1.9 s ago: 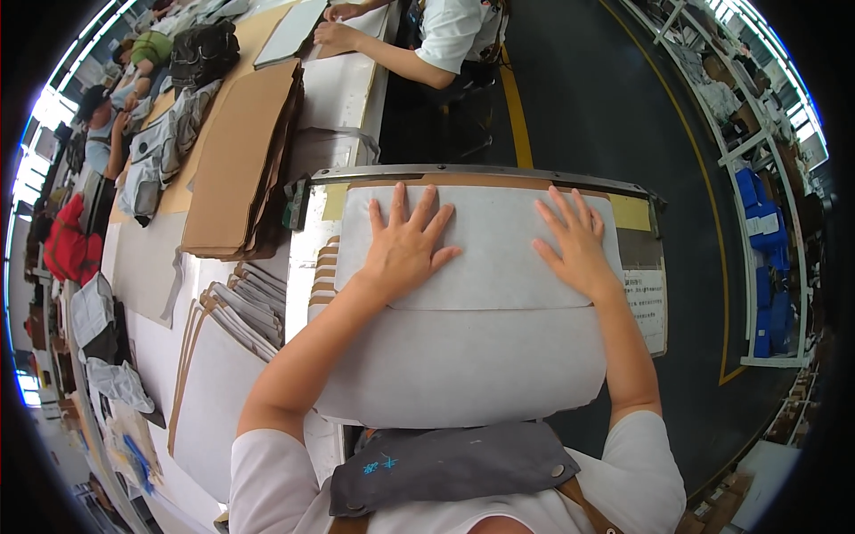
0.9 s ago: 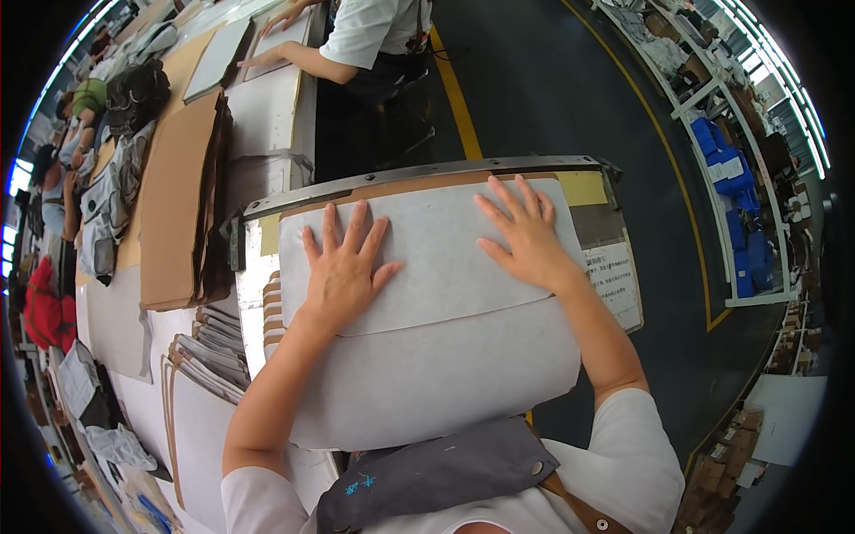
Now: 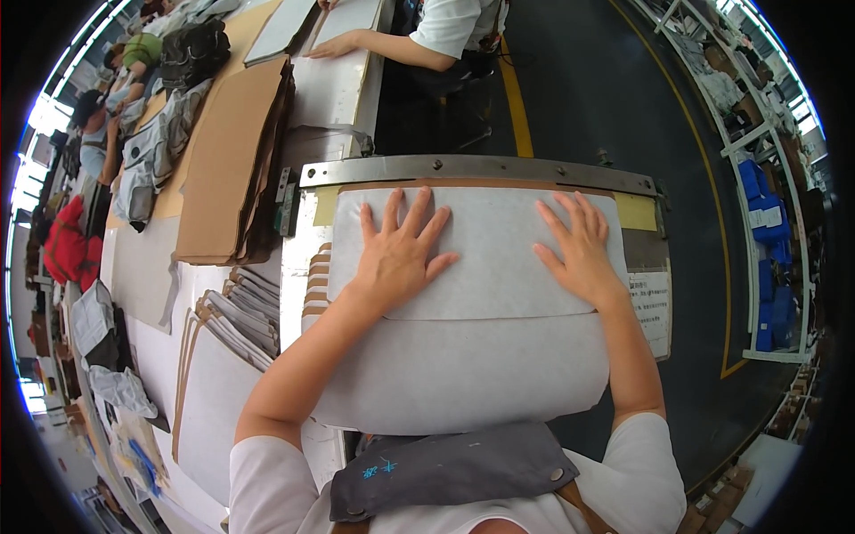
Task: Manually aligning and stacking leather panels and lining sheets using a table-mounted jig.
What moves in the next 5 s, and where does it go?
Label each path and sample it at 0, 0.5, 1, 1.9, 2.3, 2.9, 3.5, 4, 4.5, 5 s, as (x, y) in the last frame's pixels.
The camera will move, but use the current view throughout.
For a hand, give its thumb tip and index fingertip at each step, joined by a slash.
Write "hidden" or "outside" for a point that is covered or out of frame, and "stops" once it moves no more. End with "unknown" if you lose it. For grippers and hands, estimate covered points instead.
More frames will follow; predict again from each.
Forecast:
white-lined brown leather panel: (478, 251) (478, 253) (478, 254) (481, 246) (479, 232) (224, 403) (218, 399) stops
white-lined brown leather panel: (468, 370) (468, 370) (468, 370) (468, 370) (468, 370) (468, 370) (441, 358) (448, 354) (449, 394) (472, 253)
left hand: (449, 255)/(441, 210) (450, 257)/(442, 211) (450, 257)/(442, 211) (429, 229)/(416, 191) (373, 214)/(338, 177) (167, 453)/(172, 460) (368, 321)/(353, 290) (378, 303)/(367, 285) (359, 367)/(355, 364) (439, 261)/(440, 214)
right hand: (538, 249)/(541, 207) (539, 252)/(543, 208) (539, 251)/(546, 209) (553, 239)/(573, 197) (598, 217)/(616, 185) (252, 308)/(264, 304) (494, 318)/(494, 271) (486, 319)/(490, 271) (555, 334)/(558, 312) (537, 230)/(534, 195)

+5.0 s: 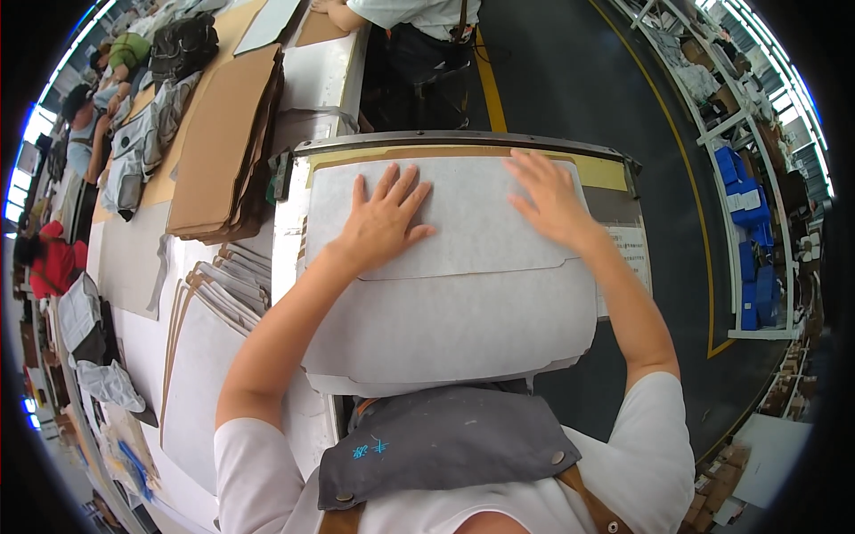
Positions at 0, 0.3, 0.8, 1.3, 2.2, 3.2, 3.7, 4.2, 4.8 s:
white-lined brown leather panel: (454, 214) (457, 208) (453, 208) (452, 209) (451, 210) (452, 213) (451, 210) (210, 339) (221, 388)

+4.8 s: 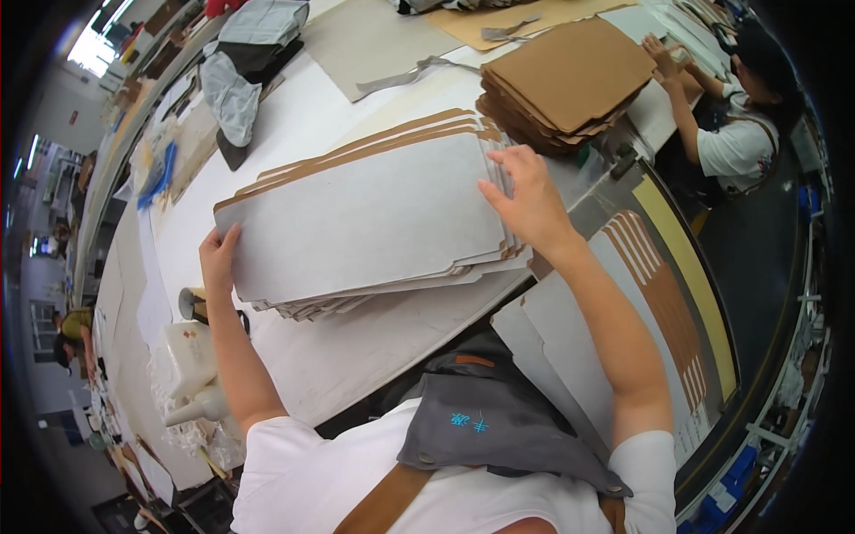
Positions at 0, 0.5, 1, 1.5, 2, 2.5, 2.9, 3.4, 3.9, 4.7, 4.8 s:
white-lined brown leather panel: (367, 216) (366, 230) (370, 231) (393, 195) stops
white-lined brown leather panel: (581, 340) (581, 340) (581, 340) (581, 340) (603, 351) (603, 349) (611, 350) (601, 358) (638, 336) (657, 310) (656, 313)
left hand: (235, 227)/(236, 225) (232, 247)/(233, 238) (229, 243)/(229, 234) (521, 274)/(545, 245) (604, 293)/(618, 268) (618, 268)/(623, 263) (620, 293)/(636, 295) (595, 268)/(600, 262) (639, 213)/(631, 205) (651, 294)/(670, 264) (651, 298)/(668, 267)
right hand: (481, 187)/(488, 160) (479, 151)/(484, 133) (494, 148)/(501, 147) (663, 303)/(671, 284) (635, 360)/(669, 335) (633, 358)/(666, 335) (640, 358)/(663, 338) (657, 382)/(663, 378) (687, 384)/(690, 382) (680, 343)/(698, 325) (678, 346)/(697, 328)

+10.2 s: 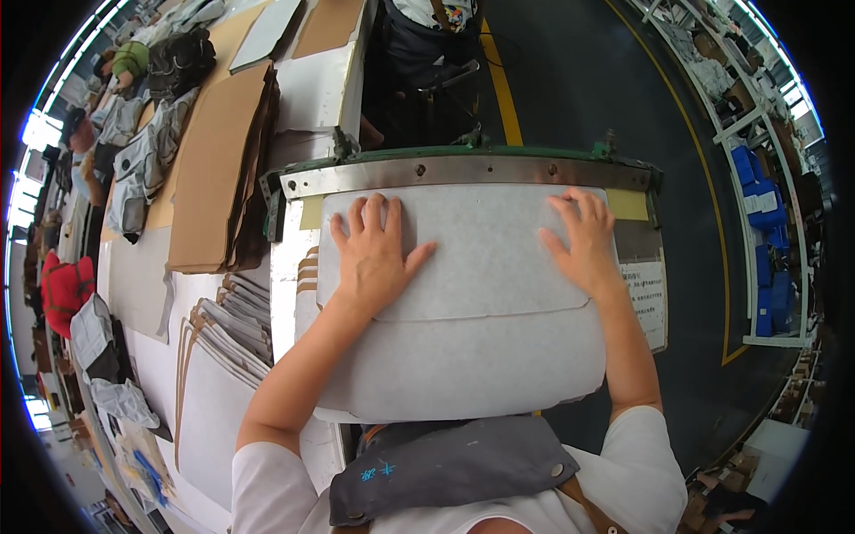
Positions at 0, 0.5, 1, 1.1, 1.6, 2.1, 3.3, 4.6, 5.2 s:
white-lined brown leather panel: (470, 251) (466, 242) (254, 347) (228, 389) (213, 407) stops
white-lined brown leather panel: (464, 363) (464, 363) (464, 363) (464, 363) (464, 363) (442, 327) (465, 249) (465, 238) (469, 246)
left hand: (423, 244)/(388, 200) (350, 206)/(321, 180) (159, 377)/(159, 370) (155, 430)/(155, 426) (225, 377)/(206, 358) (342, 285)/(332, 259) (310, 202)/(306, 187) (427, 234)/(410, 189) (424, 239)/(408, 192)
right hand: (546, 234)/(555, 200) (578, 210)/(602, 182) (432, 179)/(443, 193) (289, 253)/(311, 257) (405, 268)/(399, 249) (485, 288)/(487, 248) (579, 190)/(583, 177) (539, 227)/(543, 191) (534, 232)/(540, 196)

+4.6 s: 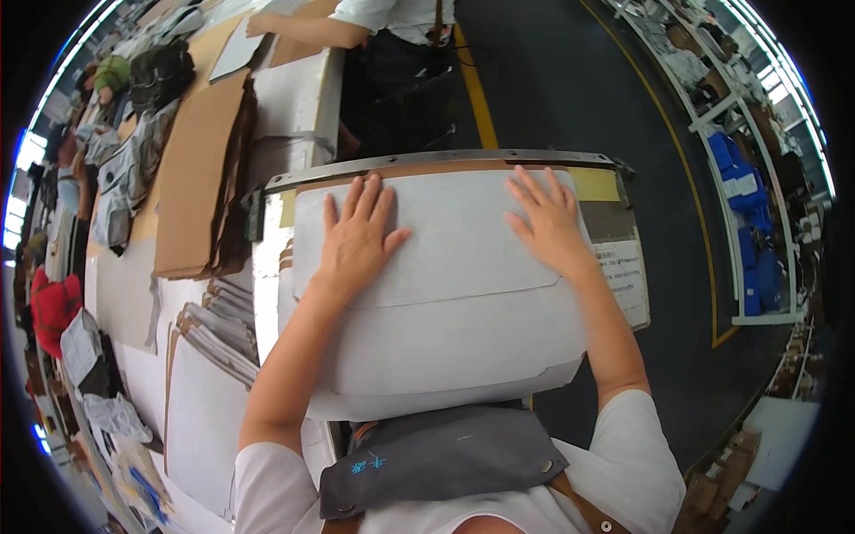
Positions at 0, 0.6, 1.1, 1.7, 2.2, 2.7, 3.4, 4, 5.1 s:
left hand: (404, 230)/(385, 187) (400, 235)/(384, 191) (395, 237)/(379, 193) (401, 239)/(374, 197) (398, 236)/(374, 194) (390, 239)/(368, 197) (397, 238)/(370, 197) (401, 239)/(372, 199) (390, 240)/(365, 200)

